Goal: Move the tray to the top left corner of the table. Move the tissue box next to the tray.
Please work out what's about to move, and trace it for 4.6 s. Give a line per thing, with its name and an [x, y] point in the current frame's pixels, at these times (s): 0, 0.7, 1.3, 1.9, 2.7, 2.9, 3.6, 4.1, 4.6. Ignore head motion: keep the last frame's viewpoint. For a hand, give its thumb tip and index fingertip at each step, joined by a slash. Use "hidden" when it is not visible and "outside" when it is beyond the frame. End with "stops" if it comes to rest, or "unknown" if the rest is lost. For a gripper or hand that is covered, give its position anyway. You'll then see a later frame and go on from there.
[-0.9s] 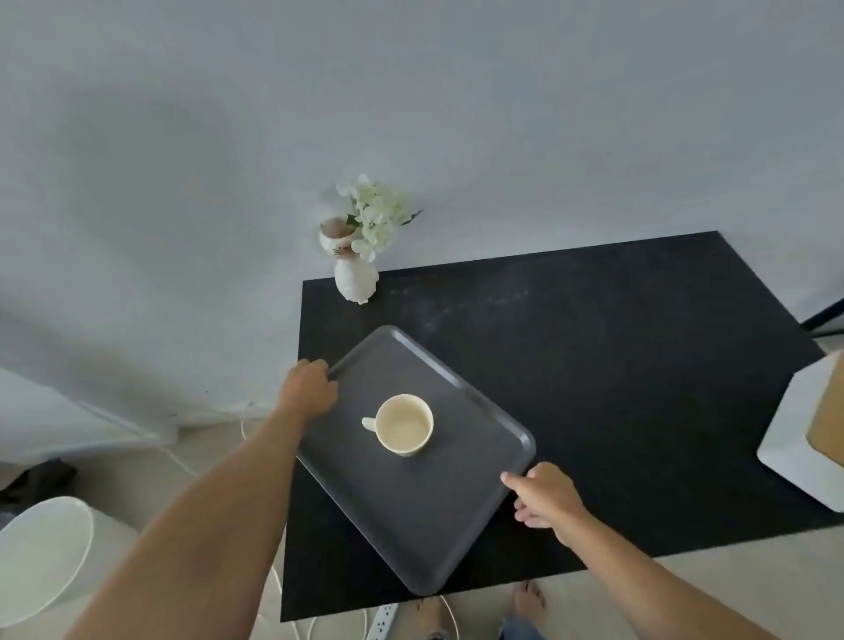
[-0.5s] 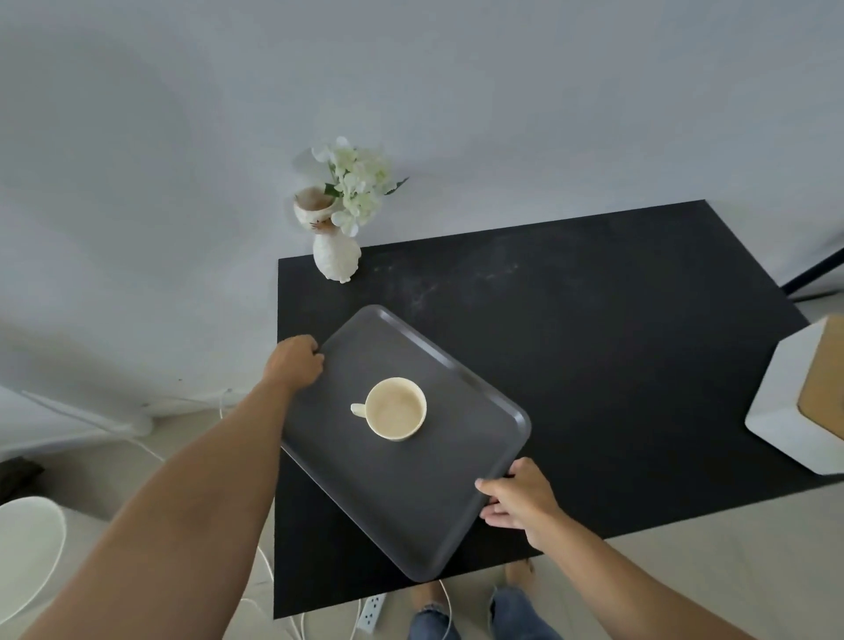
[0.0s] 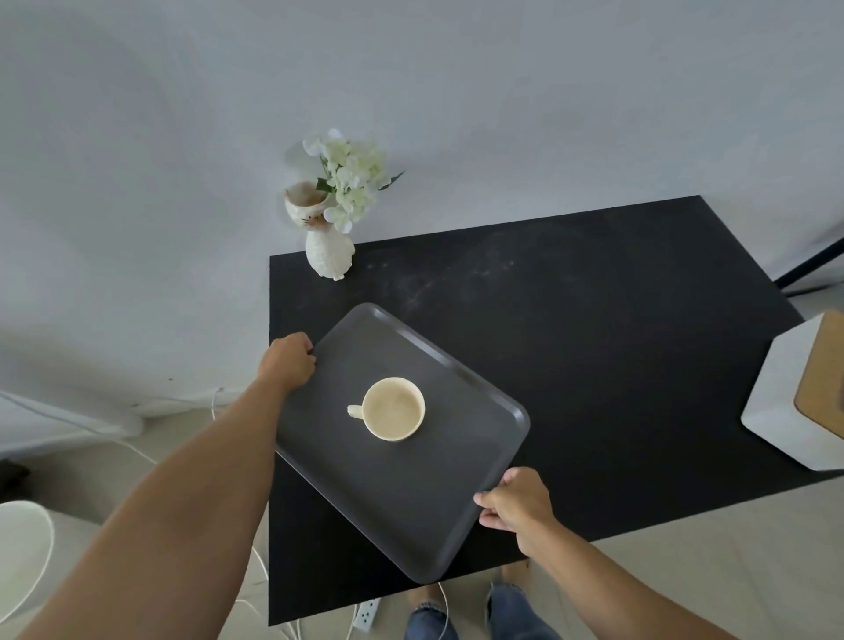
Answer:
dark gray tray with a cream cup: [397, 441] [444, 394] [470, 326] [468, 292] stops
left hand: [308, 357]/[309, 355] [340, 375]/[335, 382] [371, 335]/[370, 342] [372, 304]/[371, 307] [370, 299]/[369, 297] [370, 298]/[370, 296] [415, 305]/[396, 309] [537, 338]/[500, 342] [716, 385]/[650, 376]
right hand: [478, 501]/[485, 492] [546, 408]/[559, 388] [559, 316]/[558, 304] [550, 280]/[552, 268] [547, 276]/[549, 263] [546, 275]/[549, 264] [580, 268]/[587, 254] [702, 298]/[709, 279] outside

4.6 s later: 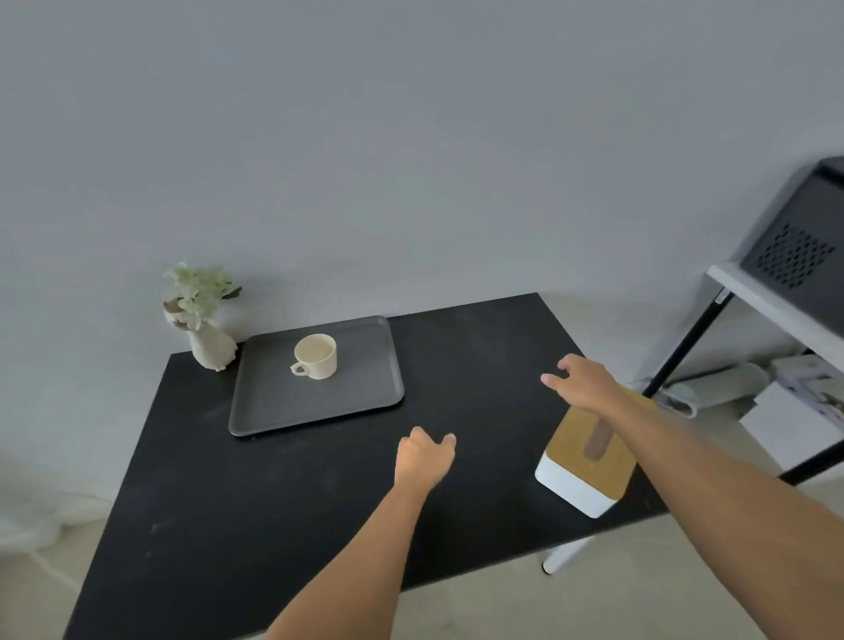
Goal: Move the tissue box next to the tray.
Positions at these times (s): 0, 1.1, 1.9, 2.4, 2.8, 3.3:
white tissue box with wooden lid: [595, 451] [567, 436] [465, 373] [444, 337] [437, 324] [433, 319]
left hand: [448, 431]/[418, 430] [566, 445]/[533, 443] [429, 366]/[434, 361] [410, 327]/[415, 315] [403, 311]/[408, 305] [399, 307]/[403, 302]
right hand: [544, 374]/[560, 364] [615, 387]/[610, 387] [502, 344]/[506, 335] [476, 310]/[481, 302] [467, 297]/[471, 292] [462, 291]/[466, 287]

